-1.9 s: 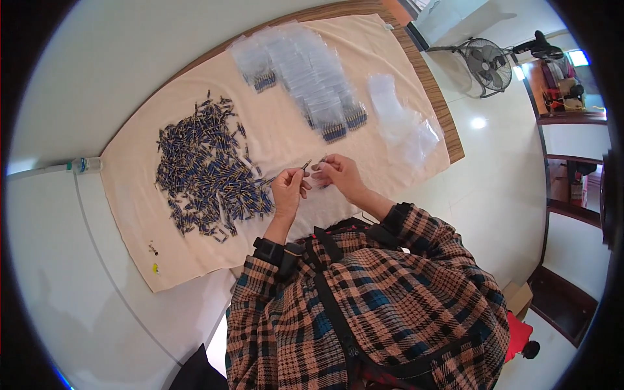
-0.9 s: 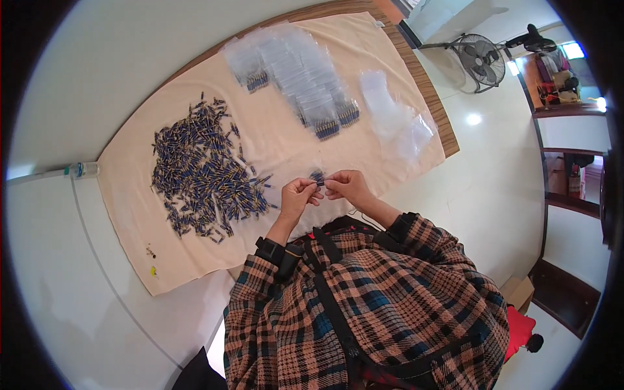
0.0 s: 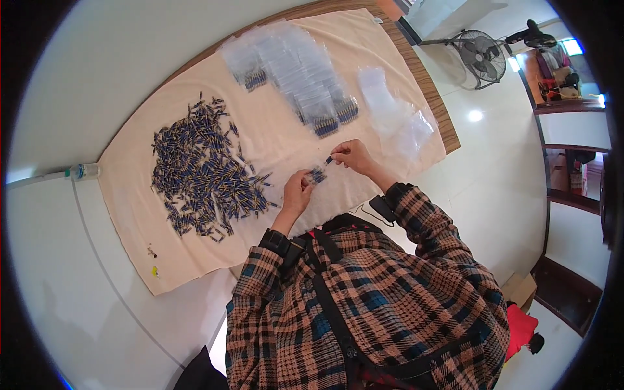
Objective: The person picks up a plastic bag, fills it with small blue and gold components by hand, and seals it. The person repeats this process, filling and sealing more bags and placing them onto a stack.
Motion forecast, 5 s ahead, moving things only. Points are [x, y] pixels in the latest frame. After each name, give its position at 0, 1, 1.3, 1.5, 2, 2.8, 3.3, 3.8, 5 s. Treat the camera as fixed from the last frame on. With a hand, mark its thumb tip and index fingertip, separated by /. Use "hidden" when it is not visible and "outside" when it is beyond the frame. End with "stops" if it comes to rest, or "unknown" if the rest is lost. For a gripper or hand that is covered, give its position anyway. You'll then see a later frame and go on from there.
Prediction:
bunch of blue and gold components: [330, 159] [321, 168] hidden hidden hidden hidden hidden hidden hidden
bunch of blue and gold components: hidden hidden hidden hidden [246, 195] [252, 187] [251, 188] [264, 187] [321, 173]
left hand: [312, 188]/[309, 173] [311, 185]/[308, 166] [307, 188]/[307, 174] [279, 197]/[281, 189] [246, 211]/[247, 206] [250, 192]/[252, 189] [250, 191]/[255, 193] [264, 189]/[269, 191] [310, 181]/[310, 181]
right hand: [333, 156]/[333, 157] [325, 164]/[323, 162] [319, 159]/[318, 156] [280, 179]/[279, 175] [245, 192]/[242, 183] [253, 184]/[253, 183] [257, 187]/[256, 184] [263, 184]/[264, 185] [330, 168]/[329, 168]

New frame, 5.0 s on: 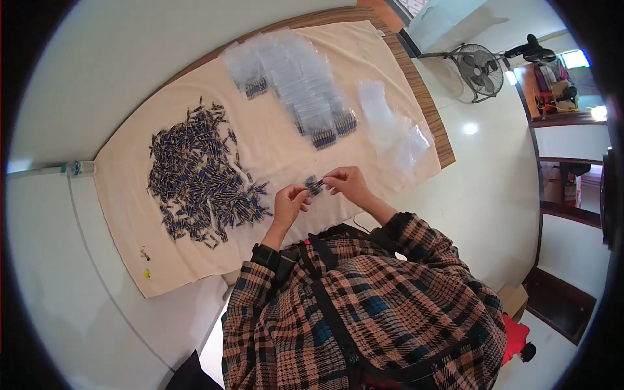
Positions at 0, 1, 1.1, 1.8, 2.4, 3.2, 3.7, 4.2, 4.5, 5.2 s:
clear plastic bag: [312, 182] [312, 184] [312, 184] [312, 183] [312, 185] [308, 196] [306, 202] [307, 203] [307, 199] [307, 197]
bunch of blue and gold components: [317, 184] [315, 171] [315, 171] [315, 177] hidden hidden hidden hidden hidden hidden
left hand: [306, 192]/[306, 191] [303, 195]/[304, 180] [303, 195]/[304, 180] [304, 196]/[302, 178] [303, 180]/[311, 165] [299, 189]/[301, 185] [296, 193]/[300, 190] [295, 196]/[300, 194] [297, 191]/[300, 187] [298, 196]/[304, 180]
right hand: [327, 179]/[325, 179] [320, 167]/[320, 167] [320, 166]/[319, 167] [320, 172]/[319, 169] [328, 185]/[331, 183] [322, 188]/[318, 188] [318, 193]/[315, 192] [318, 191]/[315, 191] [319, 188]/[317, 187] [322, 199]/[320, 195]

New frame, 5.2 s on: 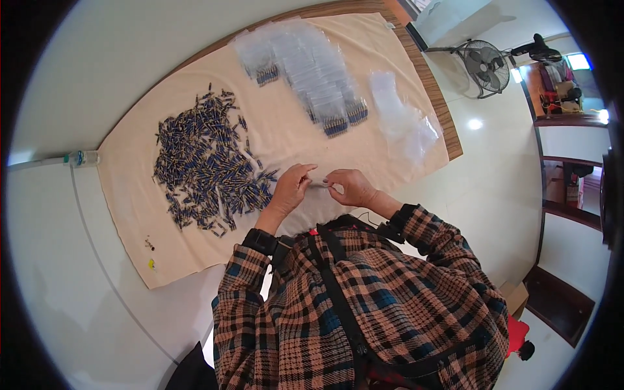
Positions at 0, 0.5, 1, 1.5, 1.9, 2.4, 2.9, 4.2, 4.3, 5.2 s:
clear plastic bag: [318, 185] [312, 177] [274, 94] [270, 59] [262, 64] stops
clear plastic bag: hidden hidden hidden hidden [416, 147] [411, 148] [415, 144] [296, 193] [297, 188] [296, 186]
left hand: [309, 184]/[315, 168] [307, 174]/[306, 159] [251, 213]/[248, 201] [247, 212]/[245, 201] [251, 201]/[249, 191] [270, 194]/[270, 186] [269, 195]/[269, 186] [286, 185]/[287, 195] [285, 183]/[283, 196] [300, 184]/[294, 189]
right hand: [332, 187]/[331, 183] [315, 171]/[315, 169] [268, 92]/[270, 91] [269, 53]/[261, 37] [354, 145]/[352, 142] [385, 155]/[400, 146] [406, 154]/[405, 150] [299, 181]/[298, 187] [304, 172]/[305, 175] [303, 189]/[302, 183]

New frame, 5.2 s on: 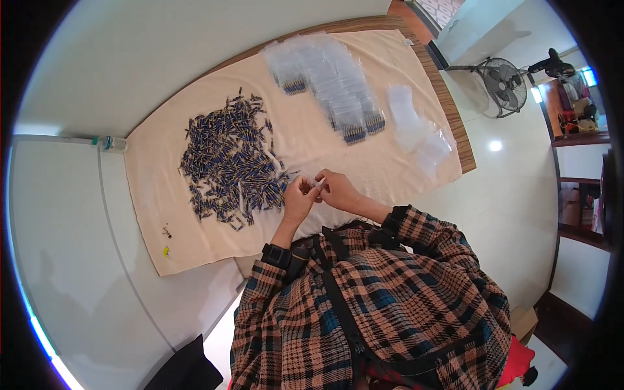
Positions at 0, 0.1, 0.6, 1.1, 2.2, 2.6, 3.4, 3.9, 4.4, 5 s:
clear plastic bag: [315, 185] [316, 185] [318, 183] [323, 178] [328, 179] [325, 183] [338, 176] [334, 172] stops
bunch of blue and gold components: hidden hidden hidden hidden hidden hidden hidden hidden [276, 183] [260, 174]
left hand: [320, 184]/[313, 189] [319, 183]/[314, 185] [319, 186]/[312, 191] [318, 189]/[312, 191] [317, 176]/[325, 191] [304, 177]/[308, 179] [294, 180]/[299, 183] [315, 204]/[313, 197] [275, 195]/[270, 189] [271, 188]/[255, 177]
right hand: [321, 190]/[321, 185] [322, 186]/[321, 182] [320, 183]/[320, 174] [325, 172]/[326, 169] [328, 173]/[331, 174] [331, 185]/[338, 185] [351, 166]/[350, 168] [349, 170]/[349, 164] [283, 181]/[278, 170] [265, 176]/[259, 165]

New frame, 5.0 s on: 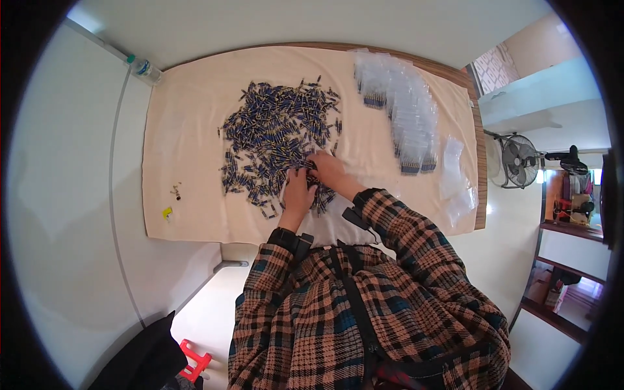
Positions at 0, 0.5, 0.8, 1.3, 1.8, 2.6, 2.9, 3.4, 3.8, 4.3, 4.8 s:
bunch of blue and gold components: [309, 169] [319, 184] [321, 183] [329, 189] [329, 194] [335, 194] [336, 196] [365, 201] [408, 199] [396, 196] [384, 198]
left hand: [316, 186]/[304, 170] [321, 191]/[316, 182] [315, 190]/[313, 185] [327, 194]/[328, 190] [327, 190]/[328, 192] [332, 194]/[336, 199] [336, 201]/[337, 207] [359, 204]/[360, 206] [354, 196]/[354, 188] [359, 198]/[361, 188] [360, 200]/[363, 187]
right hand: [313, 172]/[310, 158] [324, 184]/[322, 179] [329, 184]/[323, 182] [334, 186]/[328, 186] [334, 197]/[333, 198] [338, 190]/[336, 188] [340, 194]/[338, 193] [370, 197]/[368, 195] [414, 198]/[411, 197] [400, 194]/[397, 194] [386, 198]/[386, 197]

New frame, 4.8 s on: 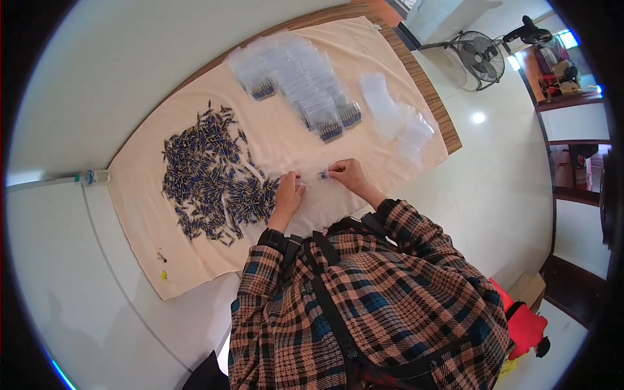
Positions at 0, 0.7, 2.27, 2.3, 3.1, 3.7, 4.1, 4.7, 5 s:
left hand: [303, 188]/[298, 176] [303, 188]/[297, 176] [262, 206]/[246, 195] [261, 207]/[244, 195] [258, 201]/[255, 196] [262, 205]/[257, 199] [257, 201]/[260, 199] [244, 196]/[267, 194] [243, 196]/[268, 195]
right hand: [328, 173]/[329, 171] [330, 180]/[331, 177] [284, 199]/[270, 184] [278, 200]/[261, 185] [264, 197]/[261, 192] [273, 195]/[271, 194] [271, 199]/[268, 190] [268, 204]/[262, 198] [270, 204]/[265, 198]

